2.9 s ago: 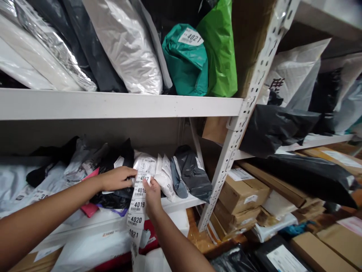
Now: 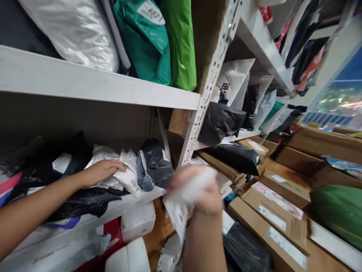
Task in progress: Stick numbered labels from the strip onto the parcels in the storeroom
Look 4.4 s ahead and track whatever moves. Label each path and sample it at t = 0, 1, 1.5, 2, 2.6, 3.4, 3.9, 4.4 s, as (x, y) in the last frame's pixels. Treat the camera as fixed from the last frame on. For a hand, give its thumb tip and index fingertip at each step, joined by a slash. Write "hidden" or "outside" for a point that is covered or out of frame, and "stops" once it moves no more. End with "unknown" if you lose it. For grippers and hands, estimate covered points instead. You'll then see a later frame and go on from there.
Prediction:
strip of numbered labels: (184, 200) (115, 213) (93, 234) (124, 213) (117, 210) (115, 211) (119, 216) (134, 232)
label 4019: hidden hidden (96, 210) (126, 181) (126, 174) (125, 173) (128, 177) hidden
label 4020: hidden hidden (93, 231) (126, 195) (121, 187) (123, 184) hidden hidden
label 4021: hidden (116, 213) (91, 254) (125, 209) (118, 202) (120, 198) hidden hidden
label 4022: hidden (109, 229) hidden hidden (116, 215) (117, 211) (124, 203) (132, 203)
label 4009: hidden hidden hidden (124, 222) (113, 225) (112, 222) (119, 219) (128, 218)
label 4010: hidden hidden hidden (120, 237) (108, 239) (105, 237) (112, 236) (122, 235)
left hand: (119, 168)/(125, 174) (127, 169)/(124, 173) (125, 170)/(122, 155) (124, 175)/(127, 179) (120, 168)/(126, 172) (132, 168)/(124, 170) (130, 167)/(127, 168) (130, 168)/(130, 165)
right hand: (163, 172)/(165, 165) (126, 175)/(123, 181) (109, 204)/(108, 210) (135, 182)/(136, 194) (129, 176)/(124, 182) (130, 174)/(128, 188) (131, 177)/(127, 186) (125, 213)/(131, 218)

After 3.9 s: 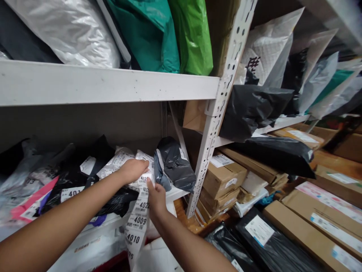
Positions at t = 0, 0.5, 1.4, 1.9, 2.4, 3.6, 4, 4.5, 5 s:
strip of numbered labels: (139, 219) (153, 238) (163, 223) (157, 217) hidden (169, 219) (167, 218) (167, 228) (172, 232)
label 4021: hidden hidden (162, 194) hidden hidden (168, 183) (163, 180) (162, 180) (165, 185)
label 4022: (143, 206) (150, 206) (164, 208) hidden hidden (167, 196) (167, 195) stops
label 4009: (139, 221) (147, 222) (163, 223) (160, 212) hidden (169, 210) (167, 204) hidden hidden
label 4010: (134, 239) (143, 239) (161, 240) (154, 228) hidden (170, 222) (167, 217) hidden hidden
left hand: (147, 168)/(144, 169) (147, 169)/(146, 166) (165, 173)/(162, 178) (165, 173)/(164, 173) (163, 173)/(163, 164) (156, 184)/(159, 184) (164, 175)/(163, 178) (163, 174)/(161, 175) (164, 178)/(166, 150)
right hand: (147, 179)/(145, 188) (144, 218)/(150, 222) (163, 185)/(159, 184) (167, 176)/(162, 182) unknown

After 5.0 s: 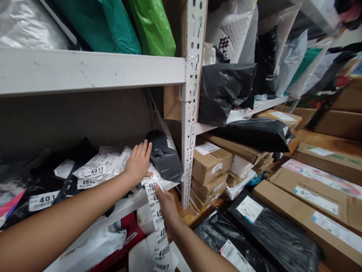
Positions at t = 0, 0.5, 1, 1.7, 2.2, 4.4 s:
strip of numbered labels: (158, 223) (152, 225) (155, 219) (162, 194) (163, 196) outside
label 4022: (152, 186) (152, 187) (155, 176) (161, 158) (160, 162) (163, 158)
label 4009: hidden hidden (158, 192) (160, 170) hidden outside
label 4010: hidden hidden (156, 205) (160, 183) hidden outside
left hand: (151, 173)/(150, 144) (154, 173)/(153, 155) (150, 163)/(156, 161) (159, 155)/(157, 158) (158, 156)/(157, 160) outside
right hand: (155, 186)/(151, 194) (158, 194)/(152, 201) (162, 198)/(159, 203) (163, 161)/(161, 164) (160, 168)/(161, 174) outside

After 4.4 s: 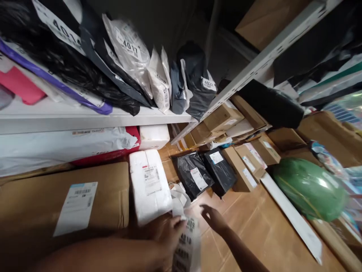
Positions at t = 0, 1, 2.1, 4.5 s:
strip of numbered labels: (186, 246) (184, 252) hidden outside
label 4009: (189, 224) (184, 213) (198, 191) hidden
label 4010: (186, 240) (183, 228) hidden outside
left hand: (189, 220)/(187, 223) (186, 214)/(181, 215) unknown
right hand: (193, 193)/(191, 198) (188, 217)/(187, 212) (199, 192)/(198, 196) outside

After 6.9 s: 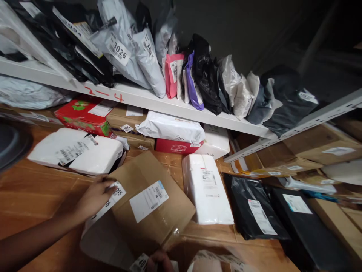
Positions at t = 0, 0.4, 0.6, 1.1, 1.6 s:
strip of numbered labels: (105, 212) (127, 188) (115, 221) (125, 234) (103, 240)
flat brown cardboard box: (150, 202) (166, 183) stops
label 4010: hidden (135, 226) (160, 255) hidden hidden
left hand: (116, 185)/(118, 185) (148, 161)/(150, 162) (131, 203)/(130, 209) (132, 238)/(131, 237) (109, 209)/(114, 224)

